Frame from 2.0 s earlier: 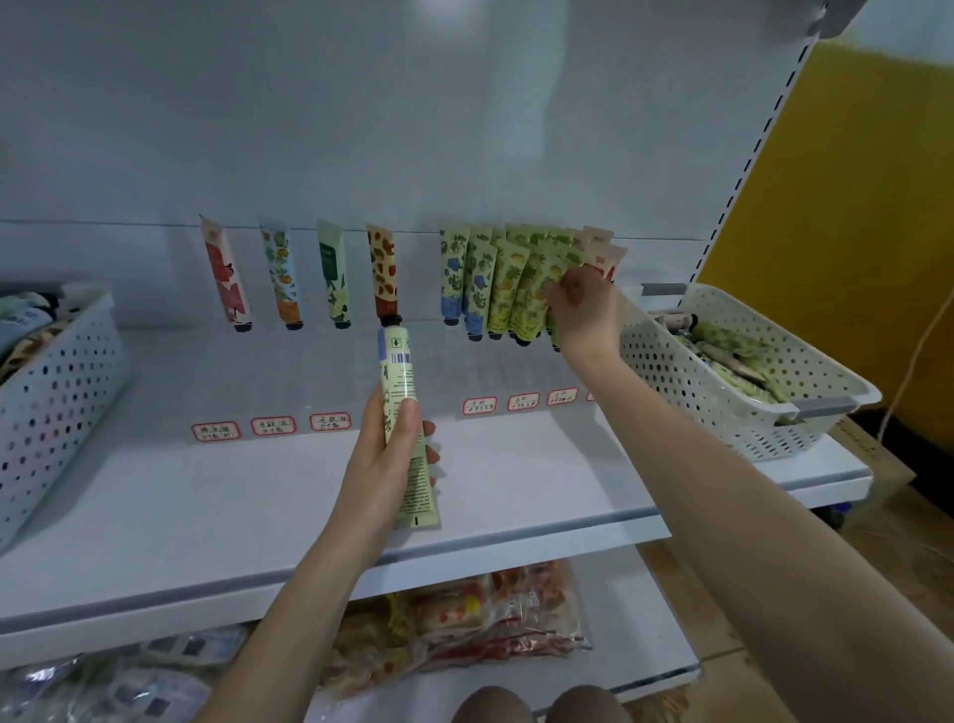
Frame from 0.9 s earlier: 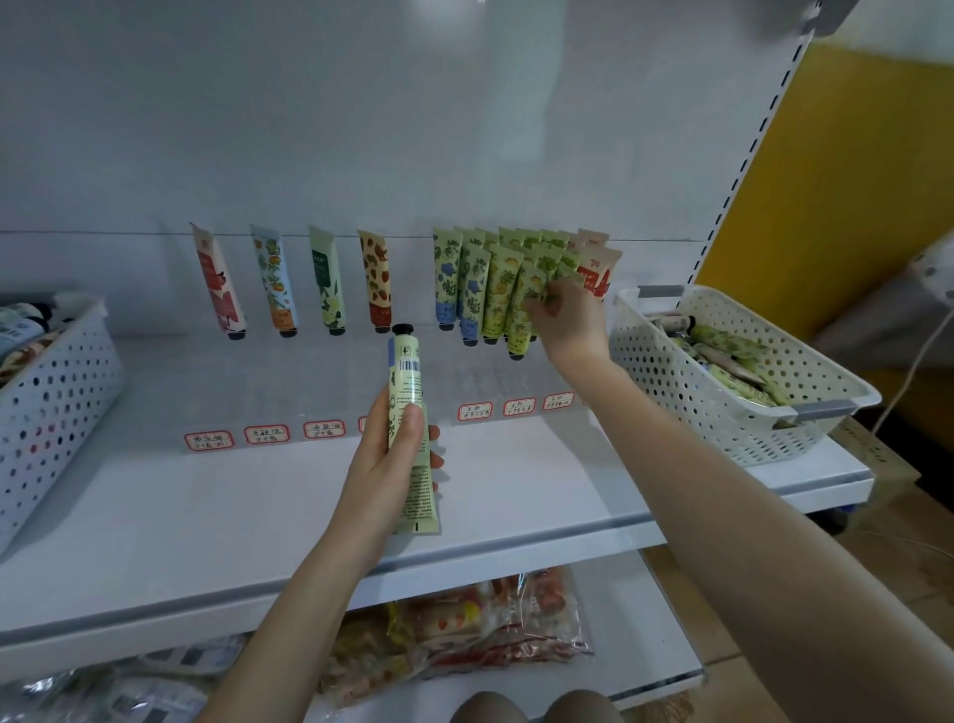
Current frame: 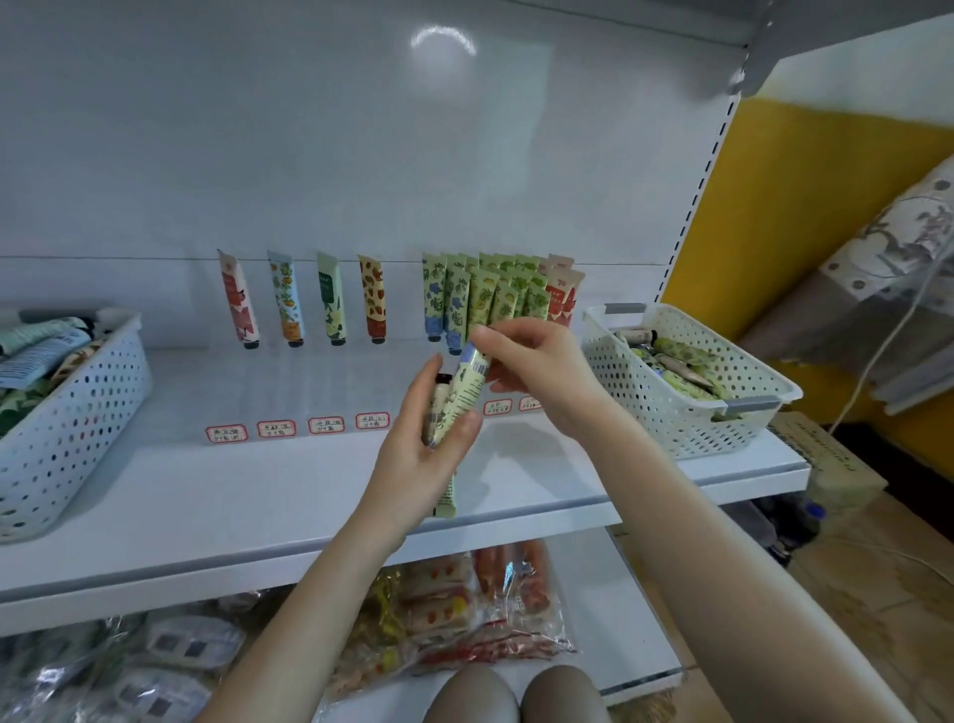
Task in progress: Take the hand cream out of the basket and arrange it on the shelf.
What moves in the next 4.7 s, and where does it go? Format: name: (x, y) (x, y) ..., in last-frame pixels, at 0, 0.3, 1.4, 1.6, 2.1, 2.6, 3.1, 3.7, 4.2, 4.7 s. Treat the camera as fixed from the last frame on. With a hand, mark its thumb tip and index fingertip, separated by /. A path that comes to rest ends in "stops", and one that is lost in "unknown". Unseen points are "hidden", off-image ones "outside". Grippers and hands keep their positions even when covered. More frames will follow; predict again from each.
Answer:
blue floral hand cream tube: (461, 391) (490, 372) (474, 330) (455, 311) (451, 304) (453, 296) (448, 306) (451, 305) stops
blue floral hand cream tube: (441, 447) (432, 454) (361, 440) (355, 434) (352, 427) (352, 436) (360, 437) (365, 424) (392, 361) (485, 364)
left hand: (482, 403)/(446, 341) (447, 380)/(463, 392) (385, 392)/(369, 385) (363, 380)/(363, 384) (360, 379)/(364, 383) (357, 389)/(361, 386) (365, 389)/(368, 388) (357, 374)/(369, 375) (363, 329)/(358, 327) (441, 377)/(434, 368)
right hand: (473, 330)/(475, 345) (526, 337)/(520, 334) (465, 352)/(486, 359) (460, 316)/(470, 316) (455, 318)/(455, 321) (444, 311)/(454, 319) (453, 297)/(455, 312) (447, 304)/(453, 320) (449, 319)/(443, 342) (533, 350)/(526, 340)

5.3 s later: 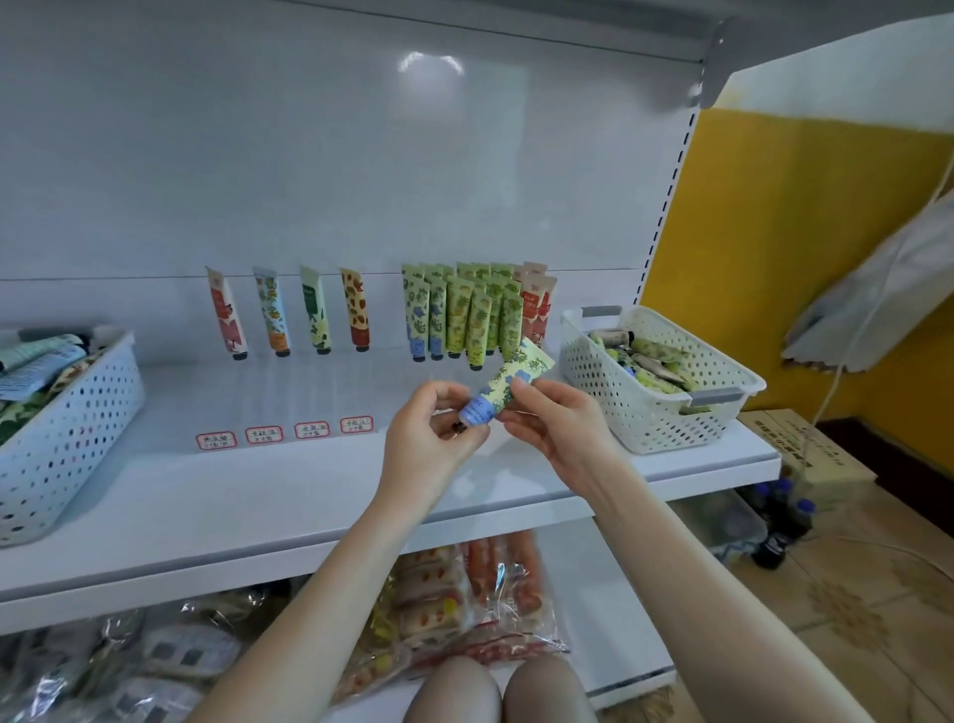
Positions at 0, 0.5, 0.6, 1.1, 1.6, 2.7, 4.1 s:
blue floral hand cream tube: (504, 385) (473, 319) (457, 315) (422, 323) stops
left hand: (489, 424)/(475, 396) (420, 458)/(401, 464) (419, 459)/(401, 467) (417, 457)/(395, 468) (416, 459)/(397, 465) (415, 455)/(403, 451) (618, 347)/(607, 337)
right hand: (509, 382)/(503, 390) (470, 316)/(485, 339) (458, 315)/(471, 336) (426, 325)/(442, 339) (425, 324)/(438, 339) (449, 342)/(453, 344) (650, 353)/(686, 365)

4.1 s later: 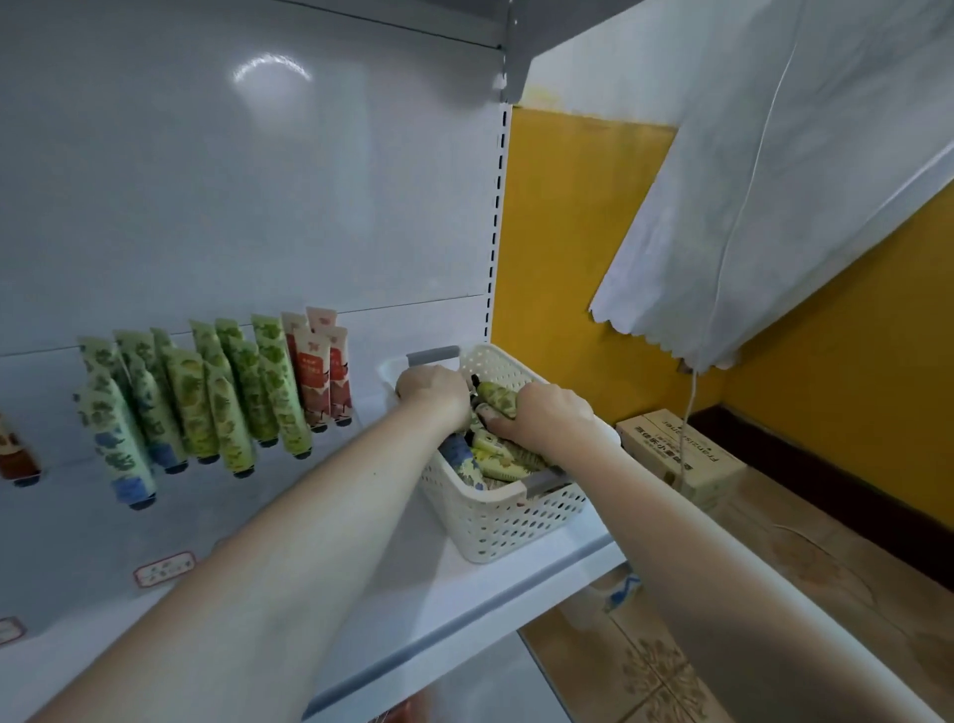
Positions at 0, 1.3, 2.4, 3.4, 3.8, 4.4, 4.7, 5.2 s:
red and pink hand cream tube: hidden hidden (210, 571) (335, 381) (320, 386) (321, 385) (318, 395) (325, 387)
green leaf-print hand cream tube: hidden (454, 403) outside (167, 657) (181, 643) (177, 651) (176, 652) (185, 650)
green leaf-print hand cream tube: hidden (435, 407) outside (98, 658) (115, 642) (114, 650) (111, 651) (122, 649)
left hand: (454, 403)/(443, 389) (471, 373)/(455, 357) outside/(33, 598) (159, 563)/(165, 530) (177, 555)/(175, 529) (169, 563)/(173, 530) (168, 562)/(169, 535) (177, 562)/(172, 534)
right hand: (489, 410)/(530, 422) (500, 407)/(540, 427) (282, 459)/(247, 521) (328, 372)/(344, 381) (321, 376)/(332, 402) (326, 380)/(338, 393) (328, 390)/(331, 405) (331, 379)/(337, 394)

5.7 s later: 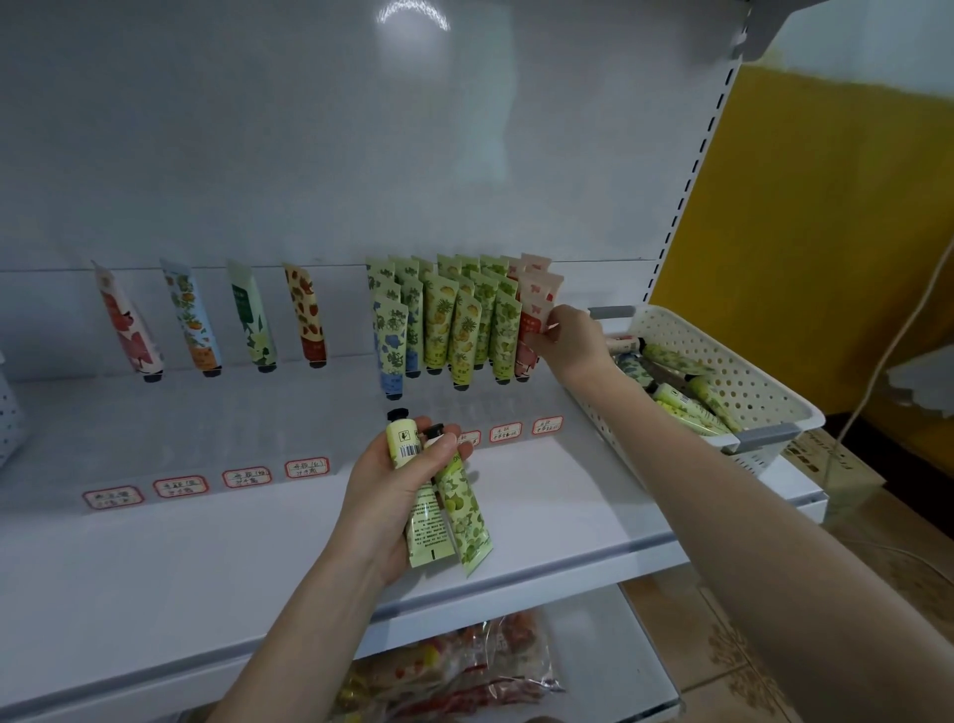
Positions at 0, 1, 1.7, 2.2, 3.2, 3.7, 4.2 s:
red and pink hand cream tube: (534, 326) (534, 332) (539, 333) (534, 330) (518, 342) stops
green leaf-print hand cream tube: (461, 504) (459, 506) (463, 508) (462, 509) (448, 460) (437, 481) (487, 437)
green leaf-print hand cream tube: (417, 492) (417, 494) (420, 496) (418, 497) (392, 457) (361, 476) (383, 507)
left hand: (458, 437)/(442, 420) (455, 440)/(442, 424) (460, 443)/(446, 425) (458, 442)/(444, 424) (424, 391)/(407, 386) (397, 401)/(379, 393) (419, 430)/(401, 432)
right hand: (532, 329)/(537, 331) (538, 324)/(541, 340) (533, 337)/(544, 344) (538, 326)/(537, 339) (540, 351)/(532, 356) (444, 488)/(449, 464) (508, 424)/(500, 425)

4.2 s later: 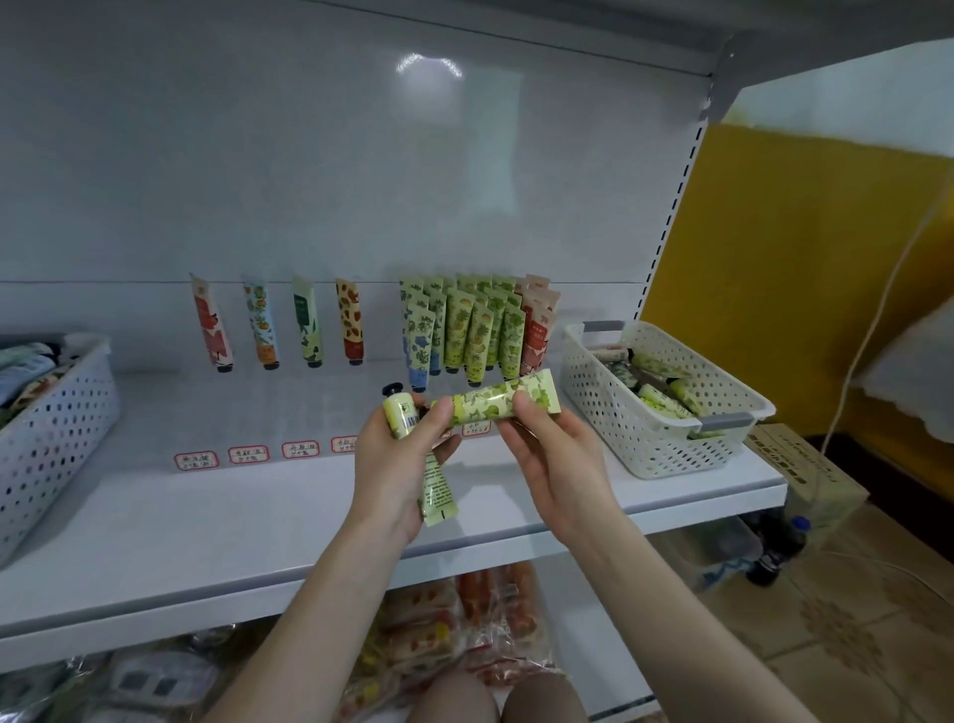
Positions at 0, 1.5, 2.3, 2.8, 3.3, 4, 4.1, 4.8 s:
green leaf-print hand cream tube: (499, 401) (493, 338) (494, 339) (486, 336) stops
green leaf-print hand cream tube: (420, 456) (390, 470) (388, 466) (396, 397) (447, 393) (503, 412) (519, 402) (511, 345)
left hand: (448, 400)/(434, 401) (375, 409)/(400, 415) (373, 407)/(397, 406) (364, 374)/(361, 372) (403, 397)/(399, 401) (455, 447)/(448, 437) (456, 457)/(446, 443) (455, 476)/(446, 479)
right hand: (515, 396)/(509, 397) (510, 314)/(510, 336) (505, 314)/(516, 328) (479, 347)/(475, 364) (479, 389)/(474, 388) (533, 386)/(529, 392) (547, 378)/(544, 384) (525, 323)/(532, 345)

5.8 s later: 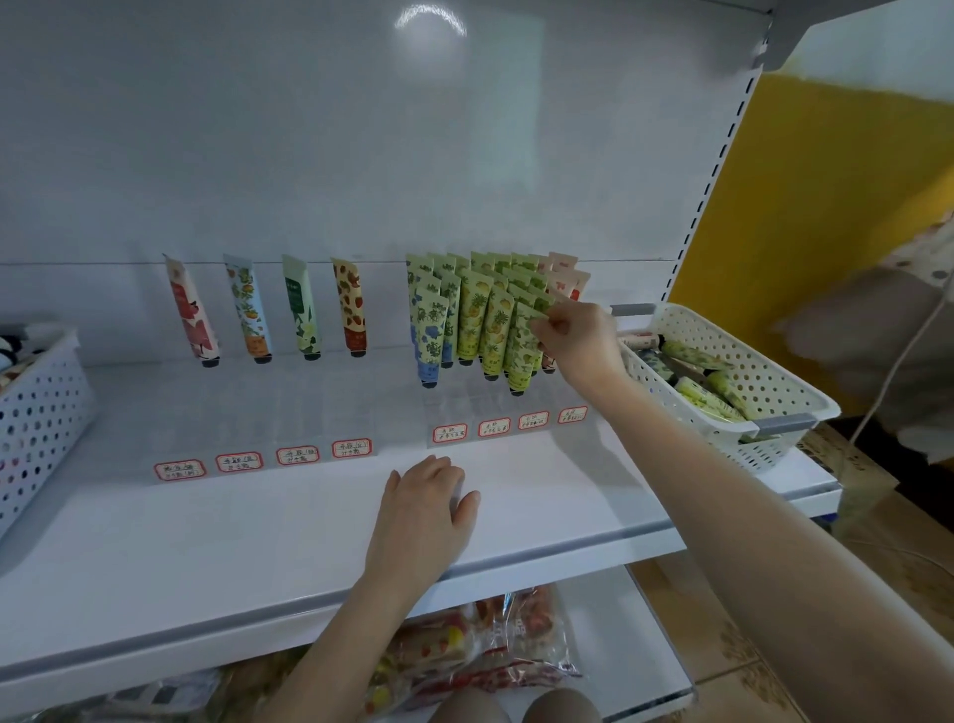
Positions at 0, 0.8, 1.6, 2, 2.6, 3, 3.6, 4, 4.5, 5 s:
yellow-green hand cream tube: hidden hidden hidden hidden (732, 385) (764, 317) (667, 384) (543, 415) (513, 348) (483, 321)
bunch of green hand cream tubes: hidden hidden (707, 400) (722, 402) (726, 409) (737, 355) (564, 325) (424, 381) (393, 423) (379, 429)
left hand: (473, 482)/(463, 478) (475, 481)/(465, 478) (672, 375)/(660, 353) (692, 409)/(698, 392) (704, 425)/(702, 408) (697, 358)/(718, 347) (623, 339)/(596, 318) (484, 378)/(451, 370) (437, 415)/(413, 419) (417, 428)/(400, 428)
right hand: (542, 321)/(552, 347) (540, 314)/(558, 334) (740, 360)/(749, 370) (757, 402)/(779, 401) (752, 396)/(751, 398) (772, 335)/(774, 346) (671, 386)/(654, 374) (573, 419)/(561, 417) (549, 317)/(544, 336) (507, 289)/(512, 305)

